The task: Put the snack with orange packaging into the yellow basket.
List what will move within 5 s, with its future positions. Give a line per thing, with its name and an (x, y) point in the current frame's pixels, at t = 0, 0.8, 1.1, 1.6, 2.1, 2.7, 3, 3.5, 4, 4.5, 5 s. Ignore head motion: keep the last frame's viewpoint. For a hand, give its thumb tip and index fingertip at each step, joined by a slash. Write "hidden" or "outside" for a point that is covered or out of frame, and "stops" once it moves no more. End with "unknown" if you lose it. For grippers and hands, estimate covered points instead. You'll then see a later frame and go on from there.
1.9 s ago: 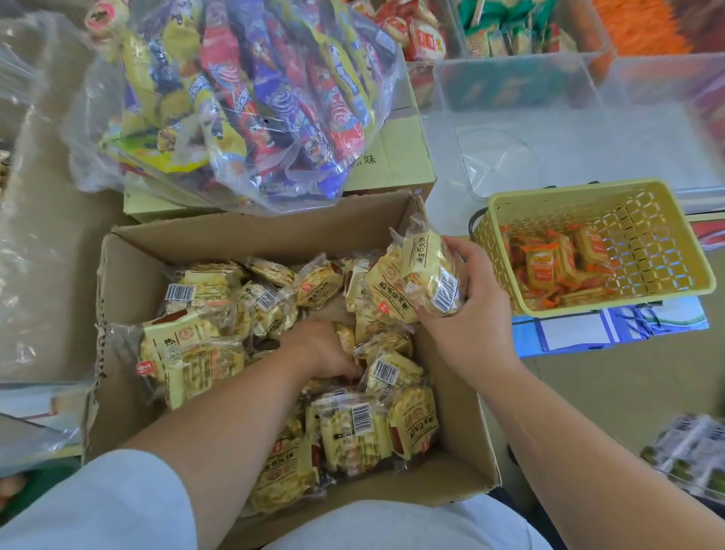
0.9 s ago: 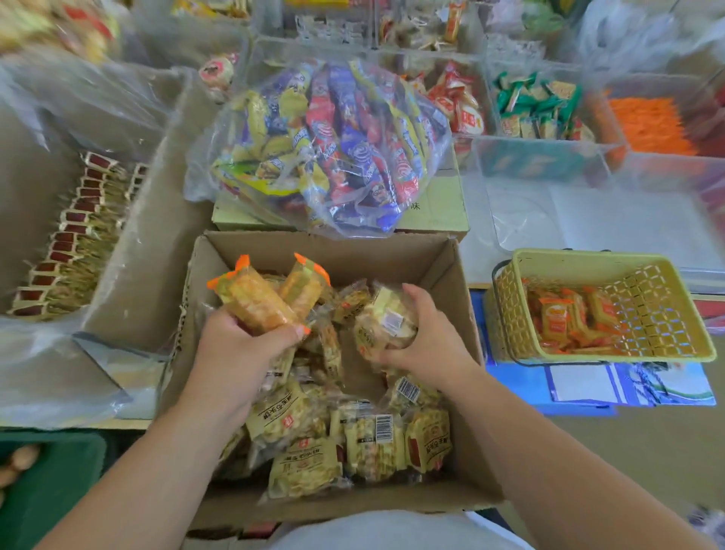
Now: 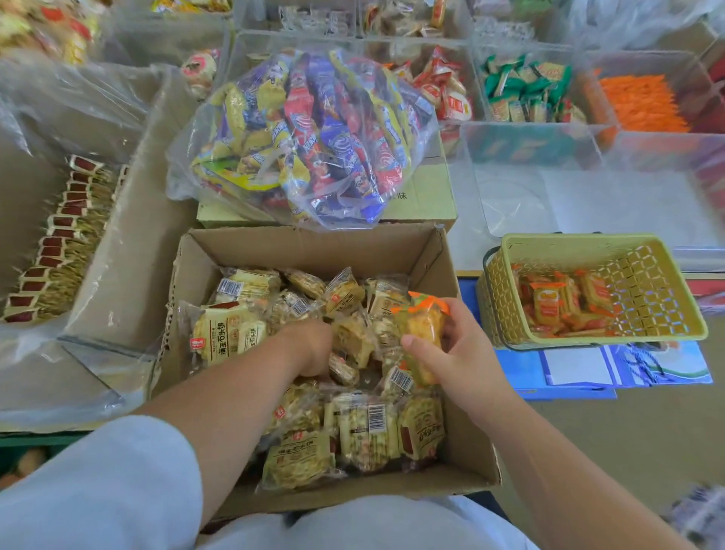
pair of orange snack packets: (420, 333) (420, 335) (459, 320) (543, 290) hidden hidden hidden hidden hidden hidden hidden
orange snack packet: hidden hidden hidden (329, 336) (459, 284) (544, 312) stops
yellow snack packet: (367, 431) (367, 431) (367, 431) (367, 431) (367, 431) (367, 431) (336, 420) (352, 354) (374, 293) stops
handful of yellow snack packets: hidden hidden hidden hidden hidden hidden hidden hidden (280, 435) (269, 428) (268, 424)
left hand: (320, 362)/(314, 360) (334, 396)/(314, 380) (317, 376)/(326, 368) (324, 335)/(329, 316) (366, 330)/(363, 320) (319, 481)/(316, 380) (286, 406)/(294, 358) (303, 451)/(313, 392) (259, 423)/(268, 372) (225, 456)/(210, 425) (224, 453)/(202, 425)
right hand: (404, 339)/(420, 308) (403, 343)/(419, 306) (446, 317)/(454, 294) (525, 280)/(563, 265) (465, 288)/(472, 278) (349, 453)/(330, 367) (351, 451)/(349, 397) (356, 388)/(356, 338) (320, 437)/(330, 385) (286, 462)/(298, 359) (277, 465)/(282, 397)

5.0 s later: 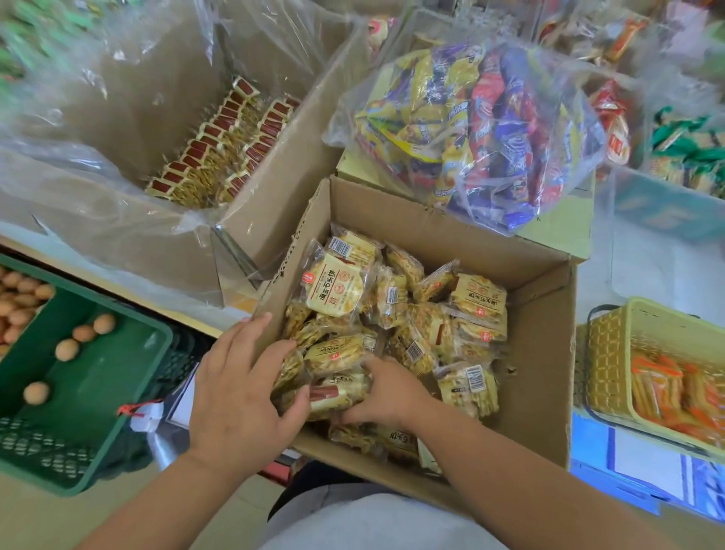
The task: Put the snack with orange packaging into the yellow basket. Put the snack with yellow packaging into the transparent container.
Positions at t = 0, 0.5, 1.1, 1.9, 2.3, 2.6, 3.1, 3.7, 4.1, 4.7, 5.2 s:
handful of yellow snack packets: (336, 380) (458, 312) (472, 305) (490, 303) (490, 303) hidden hidden hidden hidden hidden hidden
yellow snack packet: hidden hidden hidden hidden hidden (453, 319) (418, 338) (532, 341) (616, 333) outside (644, 281)
yellow snack packet: hidden hidden hidden (388, 258) (401, 271) (369, 280) (310, 290) (439, 345) (514, 317) (687, 266) (607, 271)
left hand: (302, 389)/(285, 355) (300, 370)/(282, 339) (366, 329)/(312, 273) (388, 250)/(334, 270) (392, 297)/(363, 271) (375, 285)/(345, 253) (295, 281)/(281, 281) (468, 330)/(419, 290) (572, 300)/(476, 261) outside/(678, 242) (618, 267)/(587, 245)
right hand: (332, 422)/(345, 362) (445, 328)/(445, 309) (459, 331)/(527, 291) (498, 322)/(509, 322) (457, 338)/(497, 322) (419, 344)/(483, 295) (420, 354)/(434, 308) (526, 361)/(517, 329) (606, 342)/(618, 316) (696, 283)/(694, 284) (656, 287)/(635, 274)

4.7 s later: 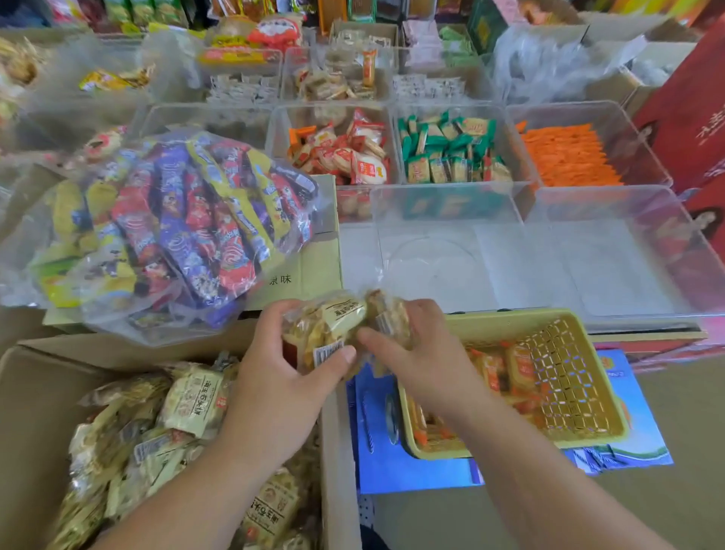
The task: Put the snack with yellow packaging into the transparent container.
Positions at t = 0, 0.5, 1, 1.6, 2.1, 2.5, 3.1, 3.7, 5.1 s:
yellow snack packet: (386, 323) (415, 294) (394, 318) stops
yellow snack packet: (325, 328) (316, 332) (299, 348) (270, 352) (236, 391) (250, 387) (257, 381) (409, 263) (390, 313)
yellow snack packet: hidden hidden hidden hidden hidden (177, 429) (221, 375) (273, 352) (277, 392)
left hand: (356, 345)/(316, 304) (311, 331)/(299, 308) (288, 349)/(282, 325) (263, 353)/(251, 329) (164, 360)/(203, 353) (147, 376)/(186, 372) (273, 417)/(227, 344) (268, 335)/(260, 324) (294, 440)/(298, 386)
right hand: (358, 330)/(366, 326) (433, 291)/(416, 284) (399, 302)/(399, 305) (320, 308)/(319, 288) (248, 456)/(251, 359) (284, 361)/(264, 377) (259, 357)/(283, 334) (424, 245)/(415, 247) (282, 370)/(285, 350)

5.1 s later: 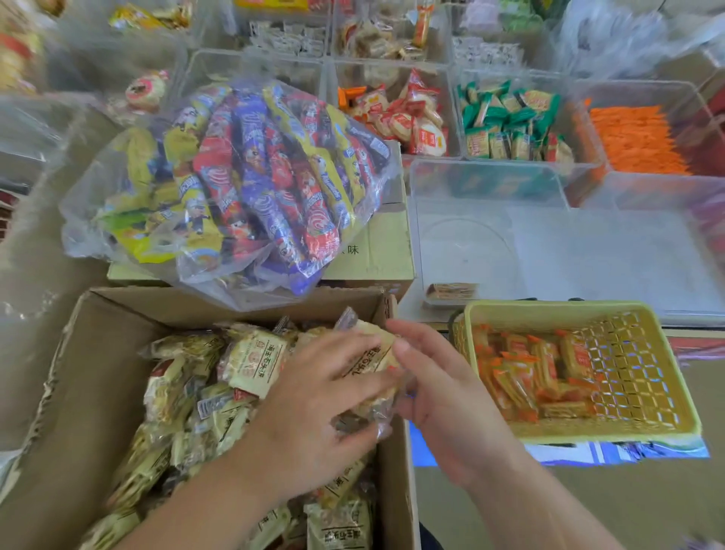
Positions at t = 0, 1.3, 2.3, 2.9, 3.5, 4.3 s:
yellow snack packet: (368, 369) (454, 263) (429, 282) stops
yellow snack packet: hidden hidden hidden (267, 438) (267, 438) (242, 461)
left hand: (391, 418)/(395, 364) (413, 349)/(391, 295) (418, 351)/(394, 295) (220, 430)/(191, 376) (183, 467)/(177, 398) (93, 476)/(90, 438)
right hand: (389, 347)/(380, 326) (467, 269)/(463, 263) (432, 281)/(424, 264) (314, 397)/(318, 375) (307, 500)/(321, 407) (205, 471)/(249, 447)

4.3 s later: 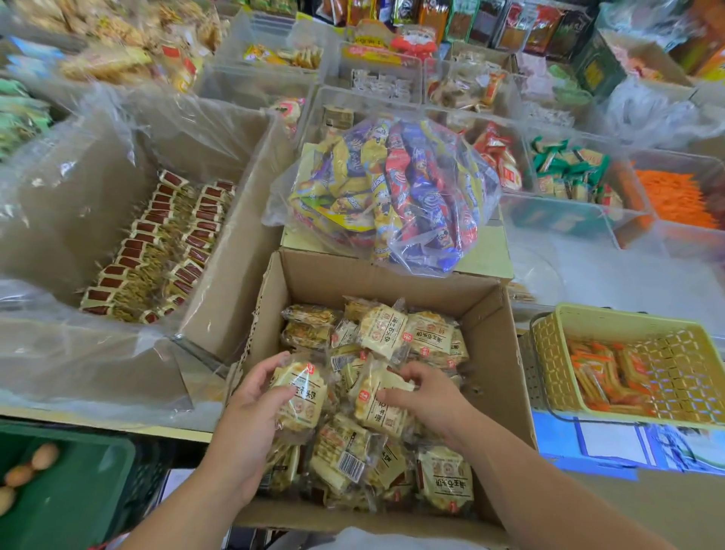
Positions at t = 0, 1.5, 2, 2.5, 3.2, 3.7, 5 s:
yellow snack packet: (382, 399) (581, 307) (523, 262) (510, 275) (517, 274) stops
yellow snack packet: (298, 394) (521, 306) (515, 300) (493, 311) (482, 339) (458, 354) (512, 251)
yellow snack packet: hidden hidden hidden hidden (426, 380) (414, 391) (459, 323)
left hand: (291, 385)/(297, 353) (491, 308)/(474, 284) (483, 305)/(476, 283) (468, 311)/(455, 292) (431, 333)/(431, 327) (435, 344)/(427, 329) (460, 293)/(456, 286)
right hand: (373, 393)/(391, 387) (585, 317)/(580, 292) (540, 268)/(521, 255) (512, 272)/(507, 254) (480, 378)/(471, 330) (480, 350)/(473, 347) (519, 257)/(510, 249)

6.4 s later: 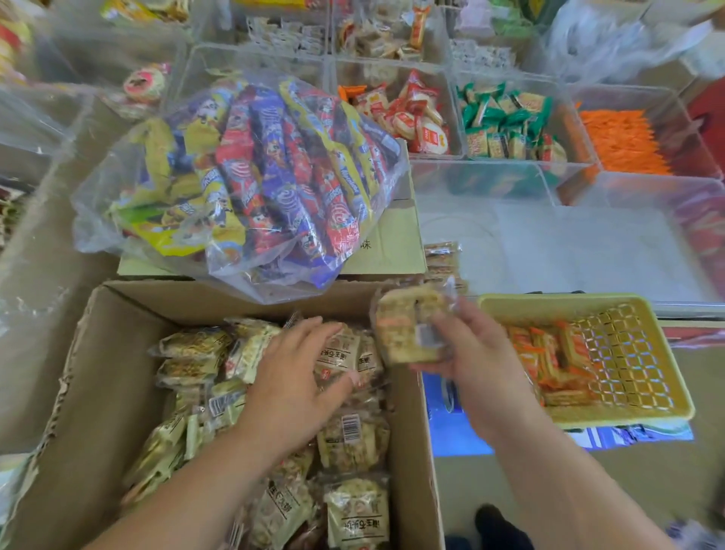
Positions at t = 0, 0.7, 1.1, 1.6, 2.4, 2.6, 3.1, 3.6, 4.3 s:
yellow snack packet: (411, 323) (430, 233) (428, 244) (436, 241) stops
pair of yellow snack packets: (339, 354) (339, 354) (339, 354) (339, 354) (328, 365) (327, 401) (313, 440) (267, 451) (337, 383)
yellow snack packet: hidden hidden hidden (272, 420) (213, 463) (218, 456) (229, 450) (209, 427) (290, 381)
left hand: (358, 369)/(344, 322) (354, 363)/(336, 335) (320, 357)/(292, 327) (281, 372)/(282, 320) (228, 503)/(228, 435) (219, 483)/(214, 422) (228, 484)/(199, 424) (198, 453)/(209, 392) (334, 442)/(330, 366)
right hand: (434, 312)/(415, 306) (437, 235)/(426, 224) (421, 243)/(419, 233) (417, 259)/(415, 245) (308, 383)/(352, 339) (304, 412)/(345, 355) (297, 433)/(323, 401) (265, 448)/(284, 395) (336, 399)/(345, 360)

